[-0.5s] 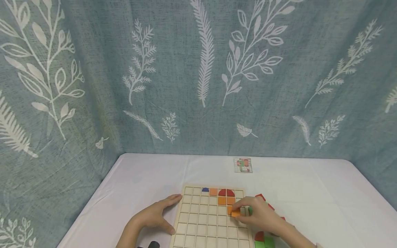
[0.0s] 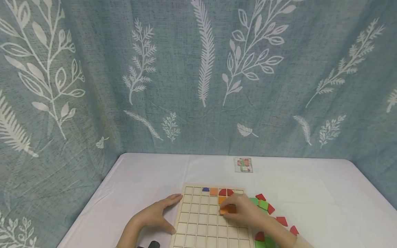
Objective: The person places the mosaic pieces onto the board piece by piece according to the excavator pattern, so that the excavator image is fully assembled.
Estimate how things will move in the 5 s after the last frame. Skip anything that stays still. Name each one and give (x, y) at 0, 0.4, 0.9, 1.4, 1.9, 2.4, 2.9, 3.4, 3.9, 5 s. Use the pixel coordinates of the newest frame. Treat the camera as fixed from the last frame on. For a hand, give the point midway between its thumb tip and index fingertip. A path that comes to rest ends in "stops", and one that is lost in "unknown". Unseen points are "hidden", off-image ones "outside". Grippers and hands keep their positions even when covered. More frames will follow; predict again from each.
right hand: (213, 208) (210, 208) (212, 208) (219, 207) (238, 209) (247, 221) (248, 235) (249, 235) (248, 235) (247, 229)

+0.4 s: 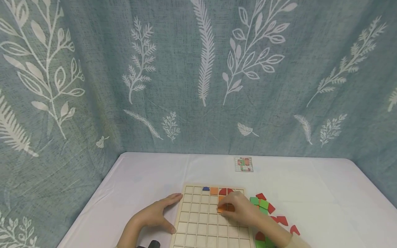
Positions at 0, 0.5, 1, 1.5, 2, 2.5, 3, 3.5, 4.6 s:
right hand: (211, 207) (212, 208) (219, 207) (238, 208) (247, 221) (248, 234) (249, 234) (248, 234) (247, 228)

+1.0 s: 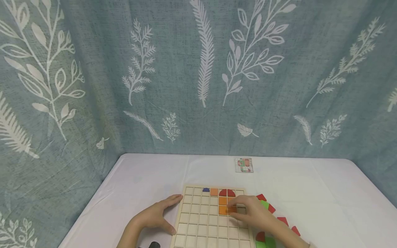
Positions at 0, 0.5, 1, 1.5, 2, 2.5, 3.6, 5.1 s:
red quarter-circle tile: (261, 237) (261, 237) (261, 237) (261, 237) (261, 237) (261, 237) (261, 232) (229, 219)
right hand: (219, 208) (238, 209) (247, 222) (248, 235) (249, 235) (249, 235) (248, 229) (217, 217)

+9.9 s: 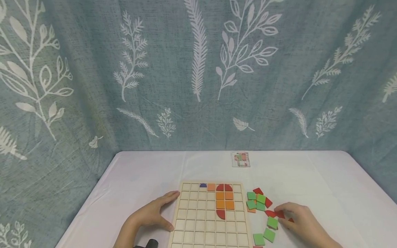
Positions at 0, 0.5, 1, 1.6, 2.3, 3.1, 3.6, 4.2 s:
red quarter-circle tile: (280, 214) (280, 214) (281, 213) (286, 209) (277, 207) (232, 211) (229, 214) (230, 216)
right hand: (265, 213) (266, 214) (266, 211) (274, 205) (267, 200) (224, 204) (220, 211) (221, 213)

